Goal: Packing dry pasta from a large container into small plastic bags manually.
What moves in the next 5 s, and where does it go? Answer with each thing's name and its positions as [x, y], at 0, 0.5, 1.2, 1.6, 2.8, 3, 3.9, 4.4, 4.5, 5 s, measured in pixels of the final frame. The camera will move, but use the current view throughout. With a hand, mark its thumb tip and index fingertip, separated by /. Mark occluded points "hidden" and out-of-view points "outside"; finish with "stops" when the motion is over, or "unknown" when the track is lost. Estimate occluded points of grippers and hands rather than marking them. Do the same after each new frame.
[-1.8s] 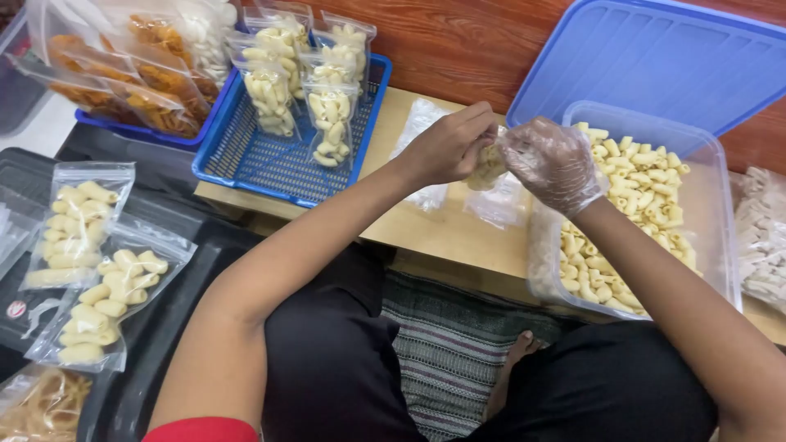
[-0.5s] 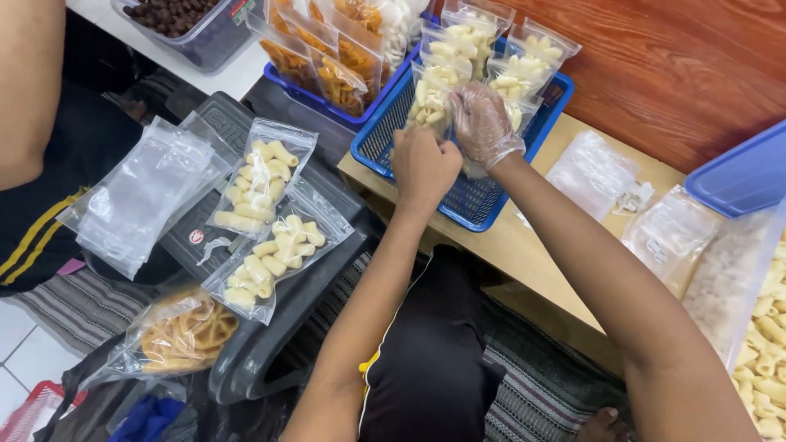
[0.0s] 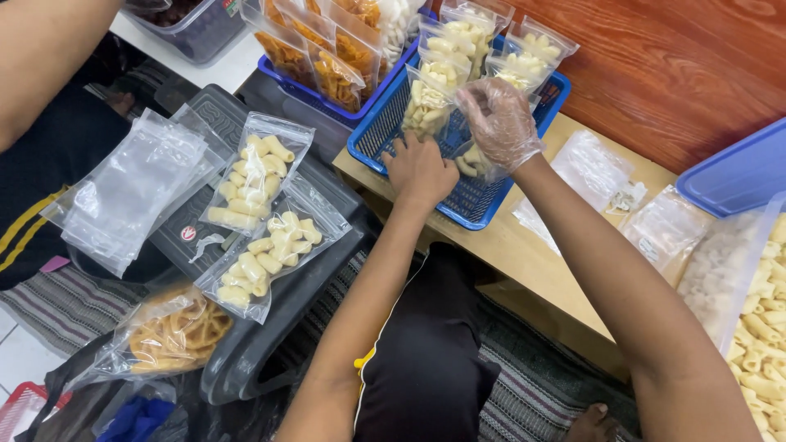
clear zip bag filled with pasta: [480, 147] [493, 125] [490, 125] [487, 124] [490, 127] [492, 127] [508, 134] stops
small clear zip bag with sticker: [664, 231] [664, 231] [664, 231] [664, 231] [664, 231] [664, 231] [664, 231] [677, 252] [679, 250] outside
left hand: [445, 161]/[428, 155] [478, 188]/[466, 191] [483, 197]/[473, 172] [482, 197]/[471, 163] [483, 197]/[468, 191] [483, 196]/[469, 185] [629, 255]/[638, 238] [602, 285]/[621, 266] [603, 286]/[620, 267] [717, 256]/[734, 199]
right hand: [461, 92]/[461, 95] [525, 96]/[523, 97] [522, 94]/[523, 105] [512, 95]/[524, 105] [515, 103]/[530, 103] [520, 98]/[535, 102] [666, 180]/[664, 165] [664, 206]/[664, 195] [672, 205]/[673, 195] [755, 200]/[763, 192]

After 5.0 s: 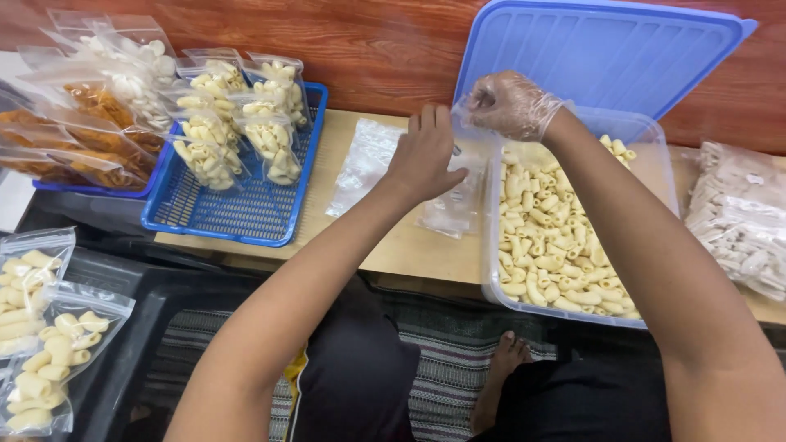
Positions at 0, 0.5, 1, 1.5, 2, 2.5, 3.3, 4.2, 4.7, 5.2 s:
small clear zip bag with sticker: [468, 133] [555, 144] [520, 158] [493, 157] [479, 149] [482, 151] [487, 153] [495, 157] [499, 152] [501, 151]
left hand: [466, 175]/[447, 128] [573, 171]/[546, 99] [526, 192]/[515, 125] [506, 190]/[504, 125] [499, 187]/[490, 122] [500, 190]/[493, 124] [501, 196]/[501, 123] [506, 196]/[504, 123] [498, 185]/[499, 126] [495, 186]/[495, 112]
right hand: [466, 122]/[471, 113] [536, 110]/[543, 110] [515, 135]/[514, 133] [496, 136]/[496, 135] [487, 141]/[484, 140] [490, 138]/[491, 139] [494, 140]/[496, 132] [487, 159]/[485, 157] [494, 146]/[512, 136] [483, 155]/[483, 146]

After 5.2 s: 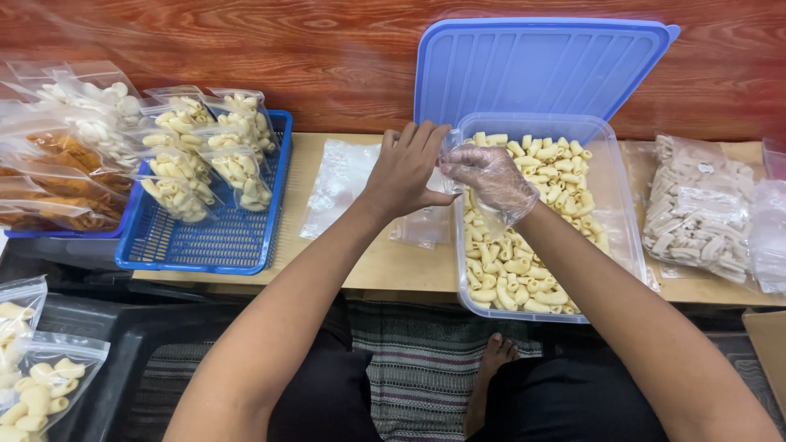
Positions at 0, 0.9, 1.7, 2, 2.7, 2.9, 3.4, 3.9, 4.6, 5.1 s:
small clear zip bag with sticker: [445, 169] [423, 161] [418, 201] [416, 202] [420, 188] [411, 188] [412, 184] [405, 191] [432, 169] [438, 165]
small bunch of empty clear zip bags: [421, 222] [421, 222] [421, 222] [421, 222] [413, 201] [402, 199] [400, 201] [394, 216] [388, 191] [428, 223]
empty clear zip bag: [341, 187] [341, 187] [341, 187] [334, 187] [335, 171] [354, 177] [379, 187] [383, 200] [381, 174] [425, 219]
left hand: [456, 197]/[447, 128] [442, 188]/[419, 117] [342, 176]/[346, 150] [344, 173]/[348, 148] [335, 168]/[348, 141] [369, 166]/[373, 160] [398, 142]/[397, 129] [403, 187]/[410, 184] [392, 166]/[394, 154] [416, 158]/[409, 172]
right hand: [441, 169]/[440, 160] [433, 169]/[437, 158] [413, 187]/[412, 163] [413, 180]/[407, 158] [417, 167]/[407, 149] [411, 168]/[402, 143] [412, 173]/[413, 145] [404, 173]/[409, 133] [451, 134]/[456, 120] [466, 130]/[469, 119]

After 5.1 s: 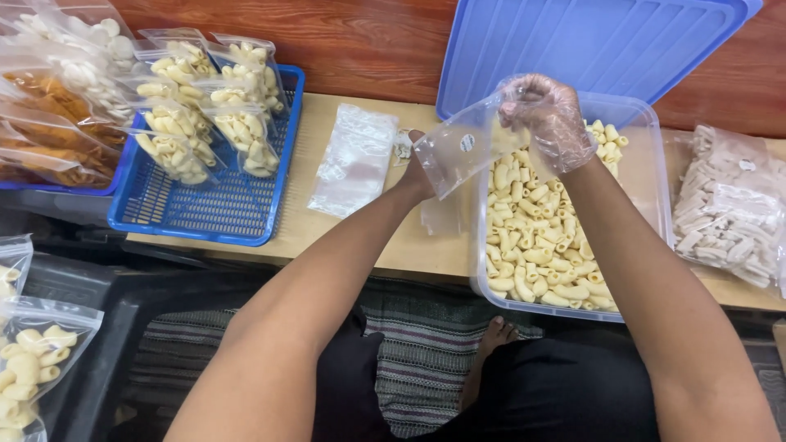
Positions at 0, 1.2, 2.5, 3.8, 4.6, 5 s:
small clear zip bag with sticker: [464, 145] [485, 134] [497, 160] [502, 166] [494, 175] [497, 176]
left hand: [435, 133]/[427, 149] [452, 104]/[441, 70] [517, 199]/[524, 126] [504, 194]/[510, 132] [498, 204]/[513, 145] [501, 205]/[514, 146]
right hand: [501, 108]/[506, 95] [520, 112]/[533, 108] [521, 149]/[518, 140] [532, 138]/[521, 153] [522, 221]/[532, 188] [536, 213]/[537, 186]

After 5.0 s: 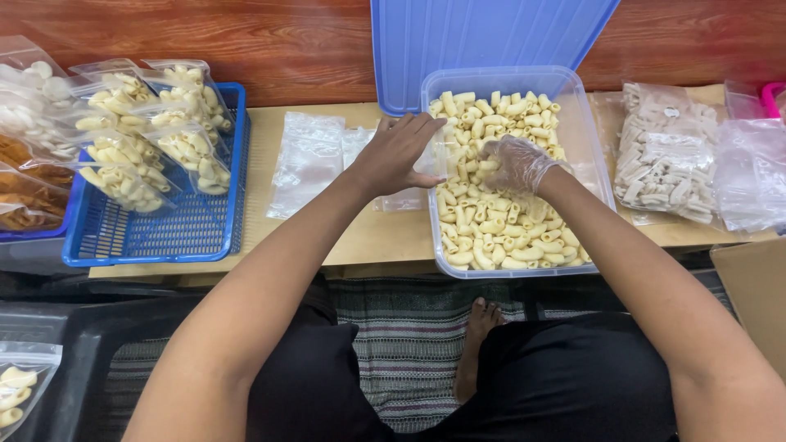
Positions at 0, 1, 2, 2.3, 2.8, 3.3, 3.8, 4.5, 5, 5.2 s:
left hand: [443, 181]/[444, 123] [448, 178]/[450, 124] [451, 180]/[452, 126] [449, 179]/[451, 130] [449, 178]/[451, 131] [450, 176]/[451, 127] [458, 181]/[455, 118] stops
right hand: [486, 187]/[484, 162] [472, 195]/[471, 167] [483, 217]/[470, 170] [485, 209]/[470, 168] [483, 196]/[478, 167] [498, 182]/[495, 165] [478, 136]/[481, 118] [483, 131]/[469, 115] [475, 145]/[462, 123] [482, 143]/[468, 135]

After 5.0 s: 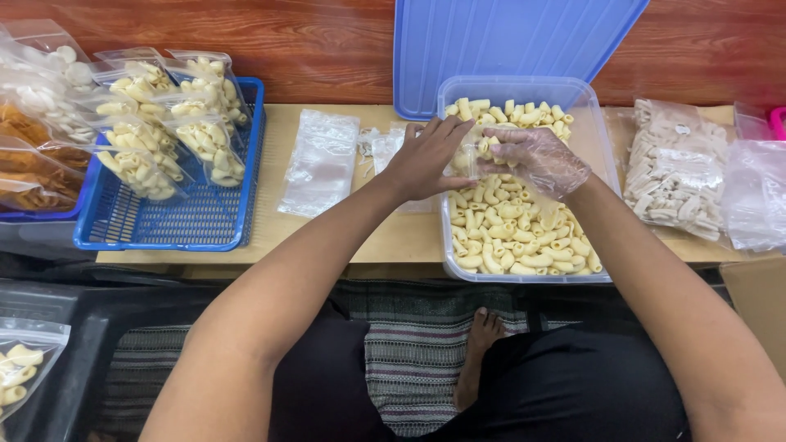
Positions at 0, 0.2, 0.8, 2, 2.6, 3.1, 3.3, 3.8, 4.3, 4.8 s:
left hand: [473, 184]/[472, 125] [474, 183]/[473, 125] [475, 185]/[473, 126] [485, 193]/[491, 137] [477, 192]/[479, 132] stops
right hand: [492, 151]/[480, 129] [499, 150]/[485, 142] [500, 149]/[488, 129] [472, 179]/[470, 166] [480, 225]/[475, 177] [492, 210]/[485, 190] [493, 209]/[490, 191] [499, 165]/[502, 150] [500, 139]/[491, 141] [502, 154]/[492, 139]

